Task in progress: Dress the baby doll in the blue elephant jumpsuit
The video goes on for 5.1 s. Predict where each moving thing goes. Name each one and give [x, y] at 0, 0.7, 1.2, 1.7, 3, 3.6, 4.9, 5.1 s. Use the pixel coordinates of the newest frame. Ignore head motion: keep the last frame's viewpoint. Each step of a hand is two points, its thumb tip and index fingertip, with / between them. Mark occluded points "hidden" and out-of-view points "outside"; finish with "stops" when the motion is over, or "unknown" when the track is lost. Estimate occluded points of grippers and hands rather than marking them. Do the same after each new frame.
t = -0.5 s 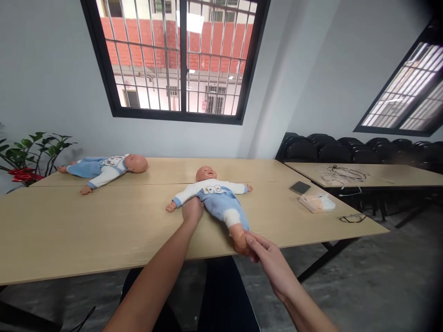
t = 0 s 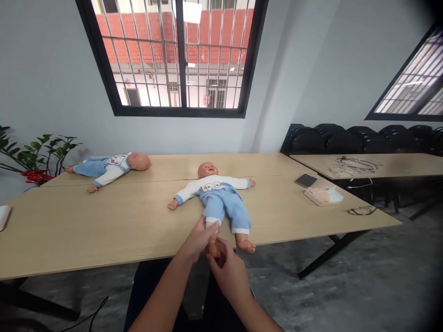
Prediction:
baby doll in blue and white outfit: [217, 196] [205, 191] [204, 192] [205, 191] [207, 194] [207, 196] [209, 202] [210, 201]
left hand: [216, 217]/[215, 215] [181, 211]/[176, 202] [203, 233]/[196, 220] [206, 233]/[199, 219] [187, 211]/[197, 210] [190, 229]/[199, 230] [192, 243]/[222, 250] [206, 248]/[230, 251]
right hand: [211, 256]/[213, 241] [228, 214]/[224, 210] [220, 206]/[220, 208] [220, 204]/[219, 207] [211, 205]/[211, 200] [223, 195]/[222, 200] [225, 200]/[222, 202] [225, 201]/[222, 202]

